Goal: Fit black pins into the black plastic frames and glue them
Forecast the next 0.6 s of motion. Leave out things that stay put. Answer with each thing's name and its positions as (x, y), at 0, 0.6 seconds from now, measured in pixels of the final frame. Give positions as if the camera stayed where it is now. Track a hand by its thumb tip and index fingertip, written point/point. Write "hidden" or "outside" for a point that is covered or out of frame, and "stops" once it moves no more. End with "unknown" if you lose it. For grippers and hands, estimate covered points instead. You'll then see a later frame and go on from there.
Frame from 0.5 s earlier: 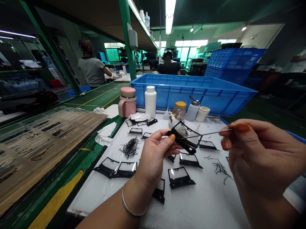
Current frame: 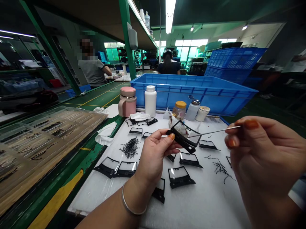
black plastic frame with clear window: (185, 137) (167, 124)
left hand: (176, 134)/(174, 134) (158, 126)/(156, 124)

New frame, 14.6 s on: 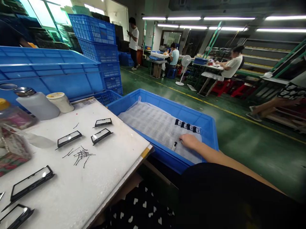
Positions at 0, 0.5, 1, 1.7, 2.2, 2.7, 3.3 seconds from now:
black plastic frame with clear window: (14, 218) (14, 218) (14, 218) (26, 218) outside outside outside
right hand: (178, 140)/(181, 141) (181, 121)/(179, 121) (105, 142)/(98, 142) outside unknown

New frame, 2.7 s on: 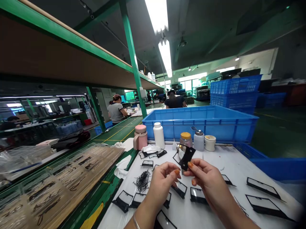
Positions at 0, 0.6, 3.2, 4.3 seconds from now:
black plastic frame with clear window: (185, 156) (182, 162) (181, 169) (182, 170)
left hand: (179, 170)/(180, 172) (178, 169)/(178, 179) (182, 174)/(180, 181) (181, 176)/(183, 181)
right hand: (187, 163)/(187, 165) (190, 166)/(186, 165) (189, 164)/(189, 174) (190, 168)/(190, 176)

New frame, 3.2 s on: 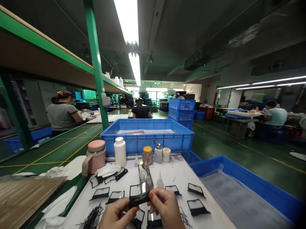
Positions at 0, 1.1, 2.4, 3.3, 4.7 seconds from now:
left hand: (139, 206)/(138, 213) (139, 210)/(140, 215) (134, 203)/(139, 209) (136, 204)/(138, 221) (136, 205)/(134, 227)
right hand: (148, 192)/(147, 201) (148, 197)/(148, 205) (151, 199)/(151, 210) (151, 201)/(152, 214) (146, 204)/(144, 212)

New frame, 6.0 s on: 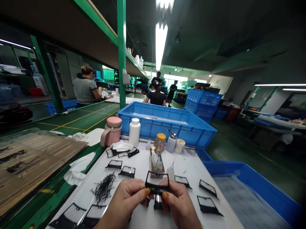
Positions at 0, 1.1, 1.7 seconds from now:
black plastic frame with clear window: (157, 182) (152, 174) (154, 173)
small translucent glue bottle: (171, 171) (171, 171) (184, 165)
left hand: (151, 188)/(152, 203) (145, 179)/(148, 188) (147, 180)/(150, 191)
right hand: (163, 192)/(156, 195) (179, 167)/(181, 159) (185, 161)/(183, 155)

